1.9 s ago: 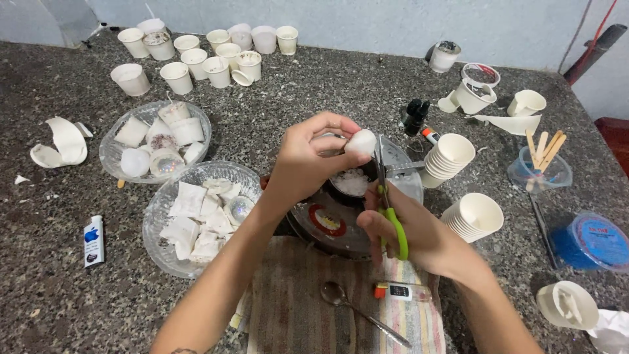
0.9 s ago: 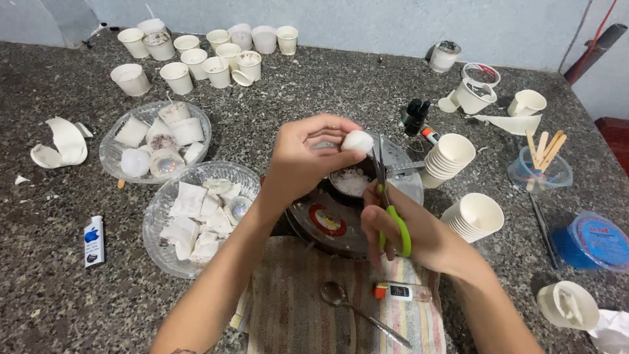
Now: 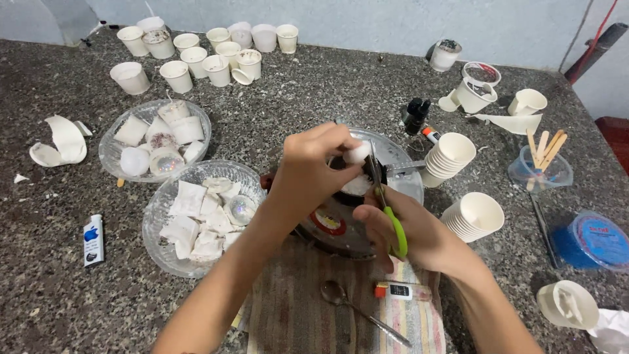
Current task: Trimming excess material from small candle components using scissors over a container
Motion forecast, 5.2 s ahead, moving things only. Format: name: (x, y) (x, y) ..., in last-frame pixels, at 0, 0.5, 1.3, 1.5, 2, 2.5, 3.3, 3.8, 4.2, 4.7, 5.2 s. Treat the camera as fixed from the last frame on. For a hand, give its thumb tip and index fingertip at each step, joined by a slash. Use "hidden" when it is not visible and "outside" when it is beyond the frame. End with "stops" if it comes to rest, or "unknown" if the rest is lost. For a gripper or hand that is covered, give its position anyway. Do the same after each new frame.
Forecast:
green-handled scissors: (385, 204) (383, 206) (386, 207) (389, 205) (391, 203) (393, 203) (395, 203) (397, 205) (400, 197) (390, 206) (390, 203)
small white wax candle piece: (358, 152) (363, 156) (364, 156) (366, 157) (360, 154) (365, 158) (370, 148) (368, 146) (374, 154) (365, 149) (363, 145)
left hand: (371, 155)/(355, 156) (364, 160)/(361, 157) (365, 160)/(359, 158) (362, 157)/(359, 161) (372, 153)/(358, 161) (364, 157)/(361, 162) (379, 158)/(372, 137) (370, 155)/(363, 134) (378, 159)/(370, 138) (366, 152)/(366, 142) (363, 147)/(365, 138)
right hand: (354, 209)/(363, 227) (358, 223)/(360, 225) (357, 222)/(364, 234) (360, 214)/(368, 234) (369, 217)/(368, 228) (374, 217)/(373, 239) (365, 217)/(369, 226) (362, 219)/(375, 228) (369, 212)/(384, 218) (351, 219)/(383, 222) (359, 220)/(378, 225)

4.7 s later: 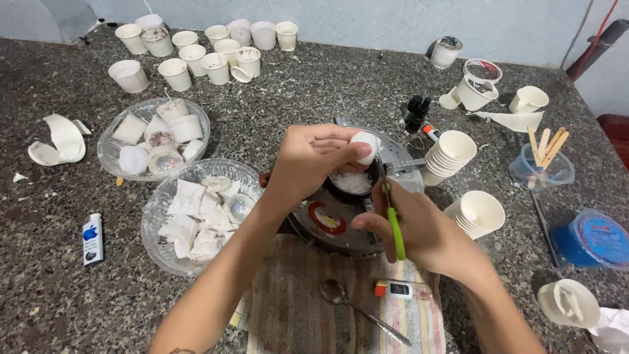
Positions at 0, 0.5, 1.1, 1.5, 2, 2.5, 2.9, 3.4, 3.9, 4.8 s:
small white wax candle piece: (365, 147) (363, 143) (364, 138) (363, 137) (362, 141) (357, 136) (358, 140) (358, 140) (353, 133) (356, 133)
left hand: (366, 149)/(366, 139) (363, 145)/(365, 136) (363, 142)/(365, 127) (364, 141)/(364, 129) (370, 143)/(361, 132) (363, 134)/(356, 125) (364, 139)/(357, 130) (366, 141)/(358, 130) (360, 133)/(354, 123) (361, 134)/(354, 122)
right hand: (351, 217)/(383, 220) (359, 218)/(378, 223) (357, 217)/(376, 219) (350, 210)/(374, 214) (348, 213)/(370, 213) (351, 211)/(368, 219) (347, 218)/(375, 215) (340, 227)/(371, 217) (350, 211)/(373, 214) (353, 215)/(368, 225)

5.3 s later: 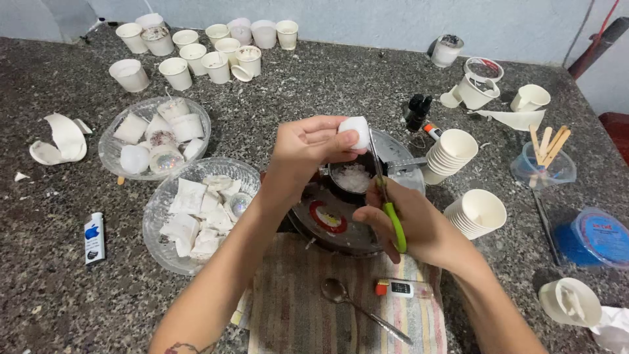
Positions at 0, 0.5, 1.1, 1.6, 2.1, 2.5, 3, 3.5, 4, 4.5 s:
green-handled scissors: (386, 197) (387, 196) (390, 195) (391, 205) (394, 200) (396, 208) (399, 202) stops
small white wax candle piece: (355, 133) (358, 136) (360, 144) (360, 150) (362, 156) (363, 162) (362, 158) (358, 154) (359, 151) (358, 144)
left hand: (361, 133)/(355, 122) (364, 138)/(359, 126) (369, 153)/(360, 127) (373, 159)/(367, 133) (370, 162)/(364, 141) (371, 169)/(363, 148) (373, 165)/(365, 147) (361, 161)/(358, 141) (367, 156)/(361, 138) (362, 156)/(355, 134)
right hand: (354, 209)/(374, 223) (356, 204)/(372, 215) (361, 208)/(381, 219) (361, 219)/(371, 223) (372, 218)/(379, 224) (372, 232)/(380, 238) (377, 223)/(384, 236) (376, 226)/(382, 235) (381, 222)/(378, 238) (379, 218)/(382, 234)

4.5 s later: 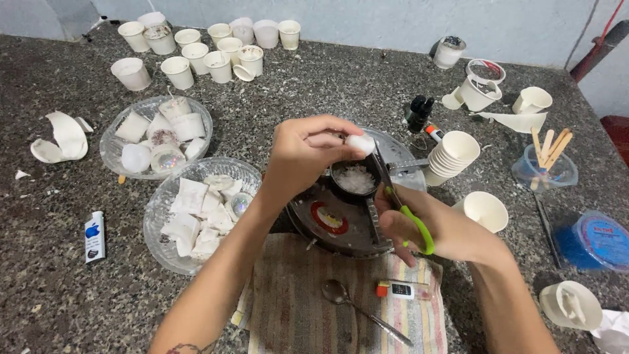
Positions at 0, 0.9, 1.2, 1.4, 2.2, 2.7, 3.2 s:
left hand: (364, 156)/(357, 134) (372, 151)/(364, 125) (369, 160)/(365, 139) (367, 154)/(360, 134) (371, 142)/(367, 131) (365, 145)/(362, 130) (368, 148)/(363, 130)
right hand: (381, 219)/(384, 235) (386, 206)/(378, 225) (381, 208)/(373, 222) (380, 207)/(376, 219) (367, 210)/(384, 219) (365, 211)/(378, 221) (377, 221)/(381, 226)

